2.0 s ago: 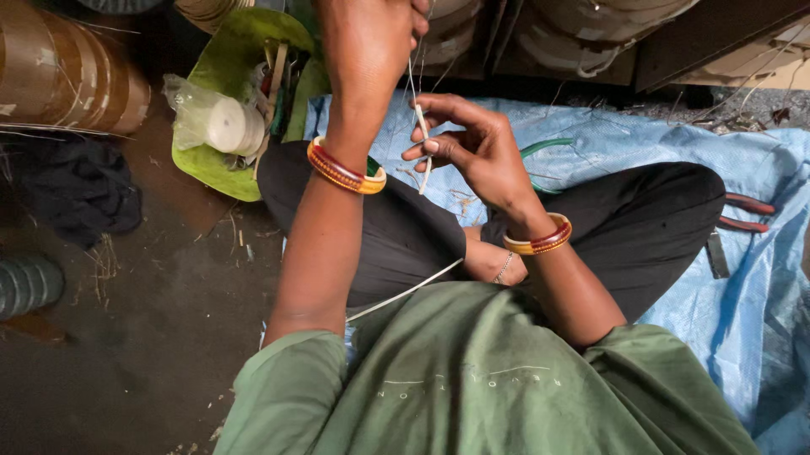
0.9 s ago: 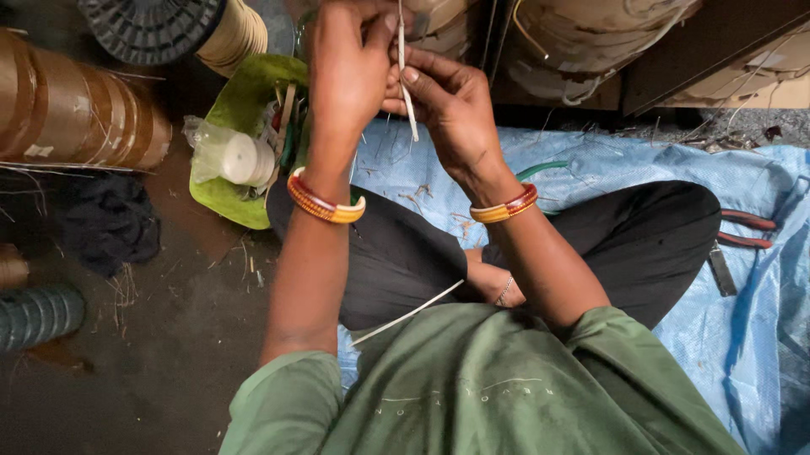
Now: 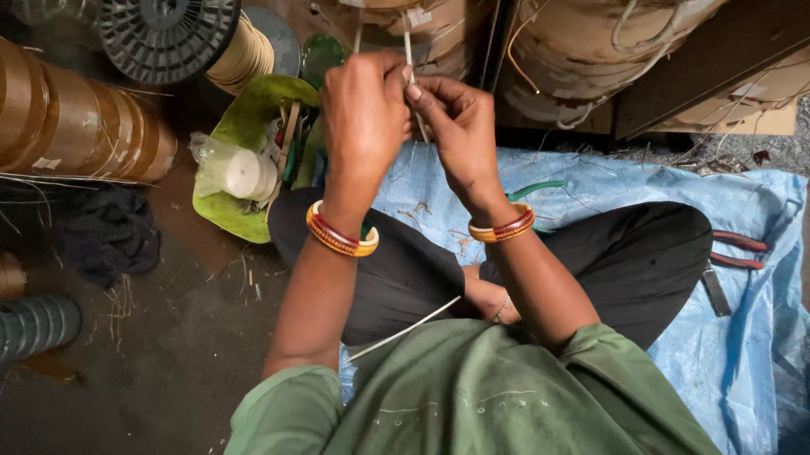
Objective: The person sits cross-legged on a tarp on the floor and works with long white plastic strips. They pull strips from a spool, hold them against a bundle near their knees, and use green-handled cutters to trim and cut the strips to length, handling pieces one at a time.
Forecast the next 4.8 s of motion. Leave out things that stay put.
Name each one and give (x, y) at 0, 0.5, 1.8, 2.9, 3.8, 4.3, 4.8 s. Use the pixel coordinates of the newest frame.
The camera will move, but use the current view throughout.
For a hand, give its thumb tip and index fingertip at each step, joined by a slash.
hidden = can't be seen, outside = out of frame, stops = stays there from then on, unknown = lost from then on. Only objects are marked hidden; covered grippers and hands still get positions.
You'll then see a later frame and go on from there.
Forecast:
short white plastic strip: (411, 78) (402, 91) (403, 73) (398, 63) (406, 35) stops
thin white wire: hidden hidden hidden hidden (362, 121) (456, 83) (464, 76)
left hand: (406, 62)/(405, 59) (407, 35)/(396, 40) (405, 53)/(392, 62) (400, 57)/(394, 62) (332, 77)/(358, 63) (390, 57)/(389, 34) (387, 57)/(392, 45)
right hand: (414, 89)/(399, 89) (407, 125)/(396, 126) (407, 126)/(404, 139) (401, 137)/(398, 146) (399, 64)/(396, 68) (398, 81)/(393, 63) (405, 63)/(392, 66)

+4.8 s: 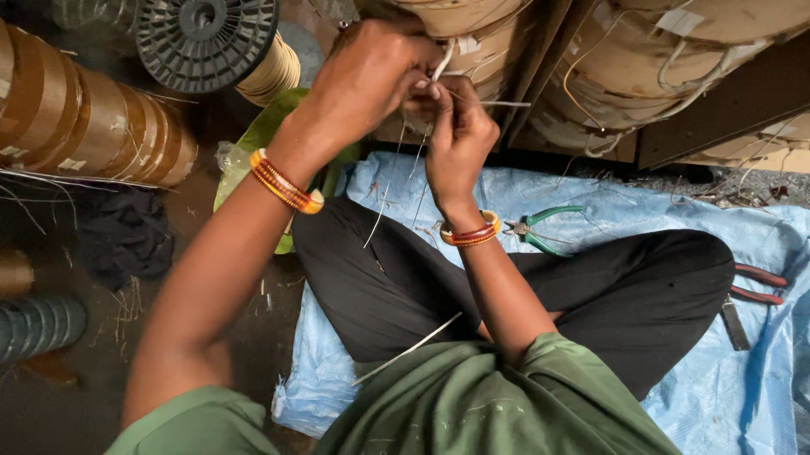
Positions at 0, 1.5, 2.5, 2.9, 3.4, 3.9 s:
short white plastic strip: (444, 59) (451, 60) (466, 58) stops
thin white wire: (499, 104) (437, 130) (447, 108) (456, 135) (446, 128) (449, 128)
left hand: (424, 82)/(430, 71) (433, 74)/(438, 63) (444, 63)/(455, 61) stops
right hand: (440, 87)/(426, 90) (432, 127)/(436, 109) (455, 103)/(445, 120) (449, 86)/(461, 94) (459, 99)/(478, 89) (450, 98)/(452, 93)

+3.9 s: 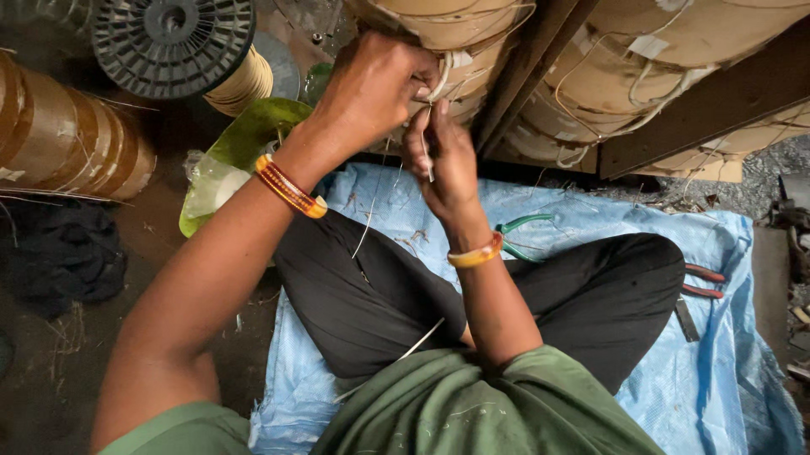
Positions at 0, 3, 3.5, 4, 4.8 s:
green-handled cutters: (516, 235) (516, 232) (409, 186) (421, 157) (422, 147)
right hand: (424, 116)/(426, 112) (511, 231)/(518, 219) (401, 208)/(391, 196) (403, 159)/(398, 145) (401, 150)/(398, 144)

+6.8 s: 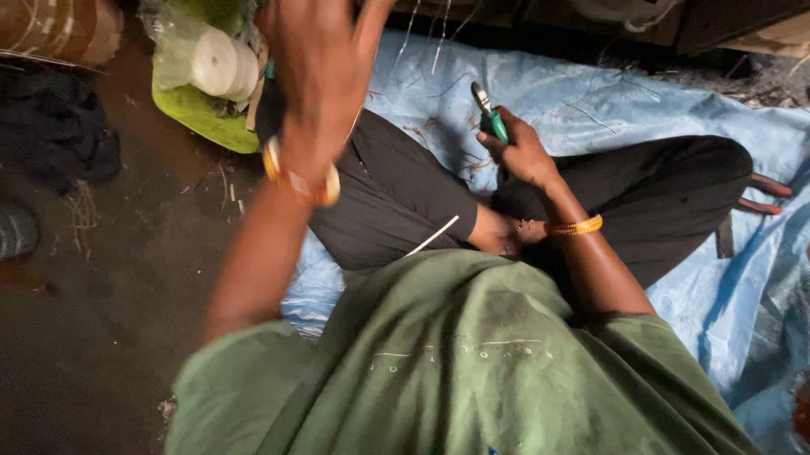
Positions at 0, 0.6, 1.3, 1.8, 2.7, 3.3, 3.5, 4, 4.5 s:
green-handled cutters: (491, 116) (417, 134) (438, 145) (546, 156) (506, 171) (508, 166) (506, 166) (511, 172) (494, 206)
long white plastic strip: (430, 238) (430, 238) (430, 238) (444, 243) (467, 155) (470, 156) (472, 160) (474, 165) (462, 150)
right hand: (478, 139)/(484, 129) (408, 158)/(398, 141) (432, 165)/(433, 147) (524, 173)/(524, 160) (495, 190)/(488, 167) (495, 183)/(492, 150) (493, 184)/(487, 154) (490, 184)/(491, 184) (485, 222)/(476, 202)

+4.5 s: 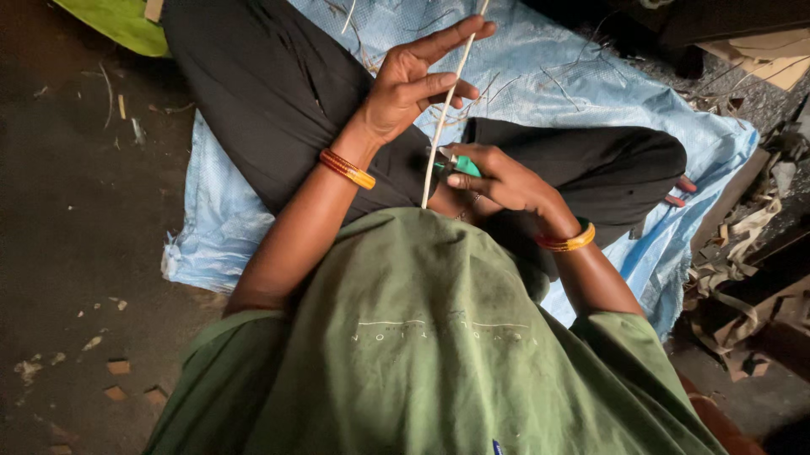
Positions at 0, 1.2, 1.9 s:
green-handled cutters: (461, 164) (480, 130) (483, 128)
long white plastic strip: (449, 96) (486, 95) (482, 87)
left hand: (455, 81)/(475, 22) (451, 124)/(494, 93) (462, 135)/(490, 81)
right hand: (450, 181)/(441, 157) (469, 147)/(477, 138) (469, 144)/(475, 127)

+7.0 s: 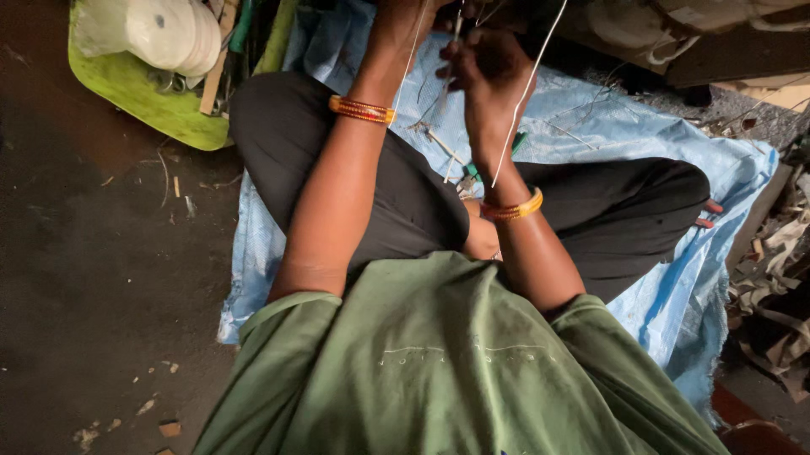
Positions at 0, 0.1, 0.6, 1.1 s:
short white plastic strip: (456, 35) (457, 37) (447, 58) (448, 40)
right hand: (459, 44)/(465, 38) (465, 30)/(470, 24) (453, 34)/(467, 27) (448, 41)/(440, 41)

